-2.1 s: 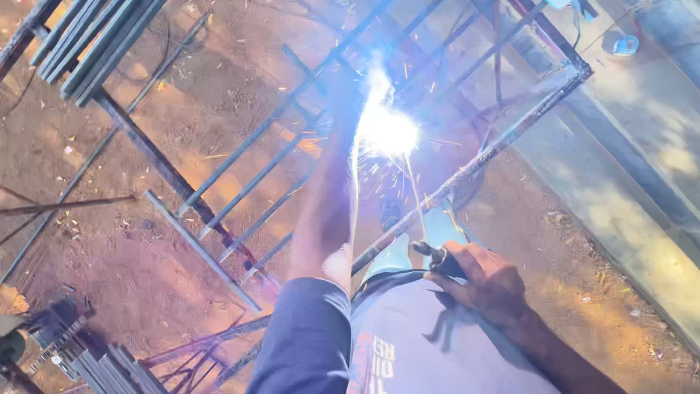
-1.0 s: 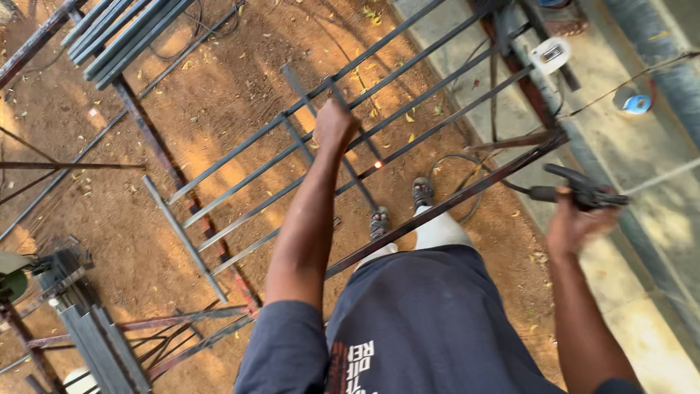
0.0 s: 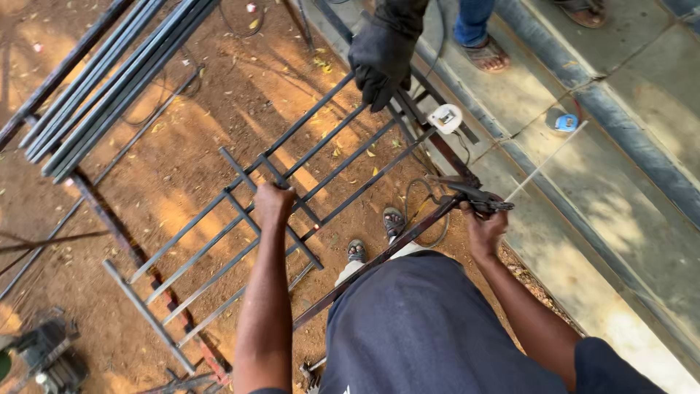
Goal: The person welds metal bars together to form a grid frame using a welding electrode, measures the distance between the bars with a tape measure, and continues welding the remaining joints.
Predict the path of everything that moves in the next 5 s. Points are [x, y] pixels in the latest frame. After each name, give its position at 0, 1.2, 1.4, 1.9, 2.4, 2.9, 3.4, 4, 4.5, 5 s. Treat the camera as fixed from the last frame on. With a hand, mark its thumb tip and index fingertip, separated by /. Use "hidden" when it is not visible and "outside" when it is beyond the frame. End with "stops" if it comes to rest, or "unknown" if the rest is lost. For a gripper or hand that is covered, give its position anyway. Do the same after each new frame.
white and green tape measure: [445, 117] [444, 110] [449, 121] [399, 160] [342, 205] [275, 258] [233, 343] [187, 356] outside [130, 323]
short square metal bar: hidden [397, 86] [397, 86] [389, 86] [408, 87] [284, 215] [206, 271] [214, 264] stops
left hand: [292, 192]/[287, 192] [286, 199]/[283, 202] [260, 228]/[260, 227] [278, 244]/[270, 242] [262, 229]/[268, 231] [292, 208]/[309, 204] [230, 254]/[229, 253] [238, 248]/[240, 244] [242, 250]/[246, 244] [244, 252]/[246, 245]
right hand: [463, 200]/[481, 196] [453, 117]/[460, 105] [460, 117]/[469, 114] [419, 118]/[428, 106] [425, 102]/[437, 96] [333, 223]/[334, 205] [317, 277]/[319, 265] [302, 293]/[301, 276] [251, 311]/[253, 297] outside

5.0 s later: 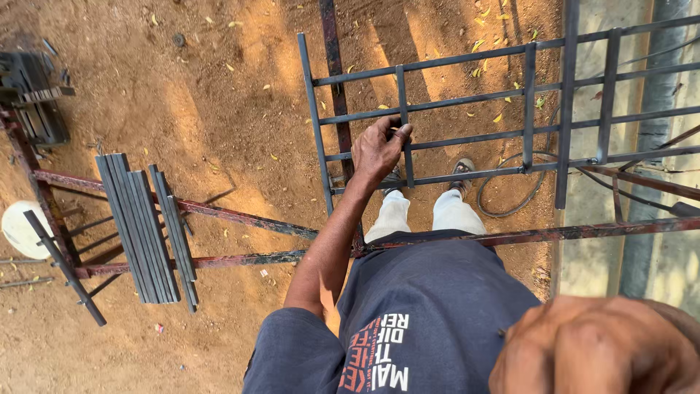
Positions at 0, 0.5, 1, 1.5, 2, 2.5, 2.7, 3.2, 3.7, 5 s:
white and green tape measure: [529, 186] [553, 146] [573, 111] [535, 69] [526, 76] [521, 81] [518, 78] [617, 150] [563, 158] [520, 157]
short square metal bar: [405, 126] [407, 122] [409, 122] [408, 116] [405, 114] [403, 111] [402, 112] [405, 114] stops
left hand: [409, 127]/[403, 120] [413, 133]/[406, 126] [414, 134]/[410, 125] [423, 134]/[414, 132] [417, 136]/[409, 133] [412, 134]/[405, 132] [412, 135]/[404, 134] [415, 128]/[409, 126] [419, 125]/[414, 121] [411, 124]/[408, 121]
right hand: outside [578, 272]/[556, 333] [552, 125]/[557, 108] [511, 90]/[516, 80] [502, 95]/[508, 85] [499, 96]/[502, 88] [496, 93]/[498, 84] [602, 157]/[604, 151] [542, 172]/[543, 163] [499, 170]/[501, 164]

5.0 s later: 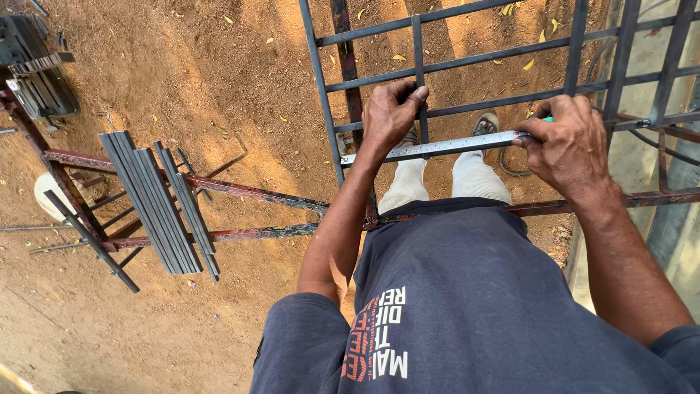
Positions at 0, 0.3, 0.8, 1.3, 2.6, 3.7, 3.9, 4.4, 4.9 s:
white and green tape measure: [544, 125] [540, 125] [598, 113] [613, 14] [652, 85] [558, 113] [549, 111] [547, 112] [546, 148]
left hand: [424, 91]/[420, 88] [422, 93]/[419, 91] [423, 92]/[420, 90] [429, 98]/[421, 91] [430, 96]/[423, 90] [428, 78]/[419, 76] [429, 79]/[420, 77] [429, 81]/[423, 84] [408, 70]/[405, 78]
right hand: [519, 140]/[522, 132] [518, 138]/[520, 131] [568, 134]/[568, 123] [594, 44]/[590, 33] [628, 95]/[633, 89] [532, 127]/[535, 124] [526, 126]/[529, 123] [530, 125]/[526, 122] [529, 157]/[530, 137]

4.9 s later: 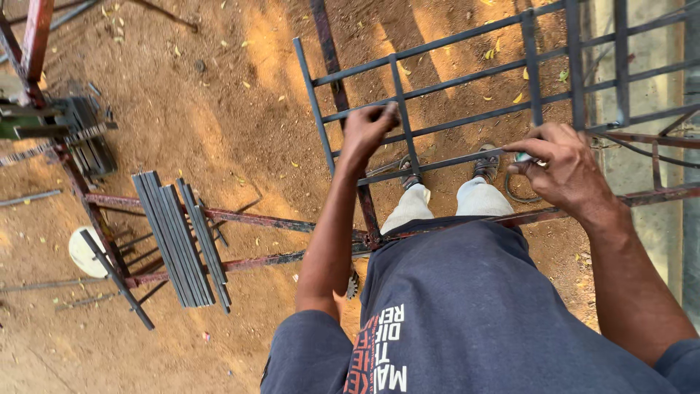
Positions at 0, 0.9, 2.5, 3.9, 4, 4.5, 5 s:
black electrode holder with welding rod: hidden hidden [675, 222] [467, 161] [464, 162] [459, 163] [449, 168]
left hand: [393, 105]/[393, 113] [409, 180]/[397, 153] [395, 112]/[382, 74] [403, 112]/[386, 117] stops
right hand: [511, 168]/[507, 149] [665, 191]/[680, 189] [660, 217]/[697, 222] [420, 196]/[495, 137] [417, 197]/[493, 138] [412, 202]/[483, 139] [411, 208]/[475, 144]

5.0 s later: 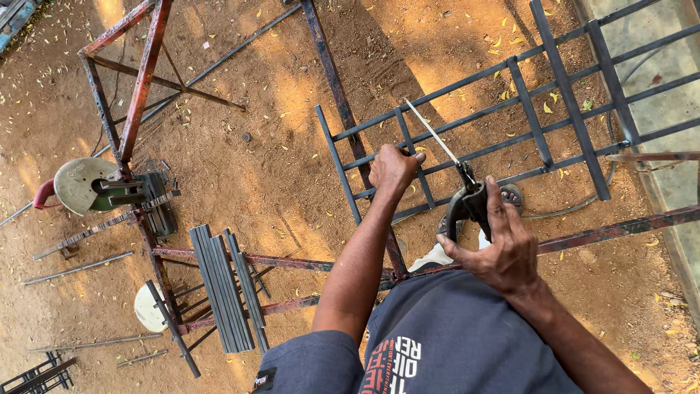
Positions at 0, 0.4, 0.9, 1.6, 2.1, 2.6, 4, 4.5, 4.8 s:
black electrode holder with welding rod: [471, 201] [469, 204] [474, 199] [482, 189] [483, 190] [479, 190] [498, 291] [445, 327] [442, 319]
short square metal bar: [415, 158] [417, 166] [415, 159] [419, 159] [417, 157] [414, 157] [393, 141] [416, 129] [420, 126]
left hand: [423, 158]/[409, 166] [423, 151]/[410, 155] [423, 154]/[411, 158] [425, 152]/[413, 157] [423, 151]/[409, 149] [419, 150]/[409, 154] [402, 139]/[382, 144] [426, 128]/[404, 128] [432, 126]/[410, 127]
right hand: [440, 244]/[492, 177] [442, 243]/[495, 180] [442, 238]/[498, 173] [449, 232]/[510, 166] [451, 232]/[506, 165] [444, 233]/[486, 171] [485, 301]/[500, 271] [434, 340]/[449, 311] [432, 332]/[446, 305]

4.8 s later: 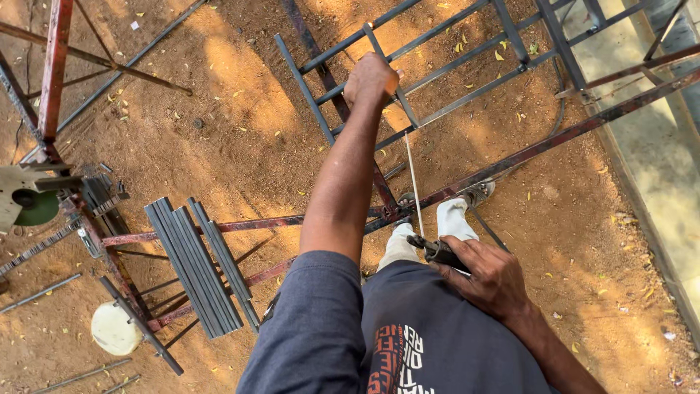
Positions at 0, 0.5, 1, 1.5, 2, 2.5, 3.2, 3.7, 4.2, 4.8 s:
black electrode holder with welding rod: [444, 253] [442, 247] [442, 248] [442, 248] [441, 248] [441, 248] [625, 214] outside outside outside
short square metal bar: [392, 77] [394, 75] [394, 74] [393, 72] [392, 73] [392, 75] [385, 85] [366, 97] [362, 96] [366, 91]
left hand: [403, 73]/[381, 80] [405, 73]/[383, 74] [405, 71]/[383, 67] [397, 73]/[383, 69] [397, 61]/[381, 65] [396, 67]/[383, 67] [383, 75]/[369, 76] [366, 95]/[348, 102] [362, 97]/[339, 108] [365, 93]/[346, 104]
right hand: [436, 268]/[446, 238] [438, 261]/[447, 232] [436, 260]/[447, 231] [434, 260]/[448, 231] [432, 260]/[447, 232] [432, 260]/[446, 232] [594, 218]/[639, 203] [682, 126]/outside [666, 92]/outside [665, 81]/outside

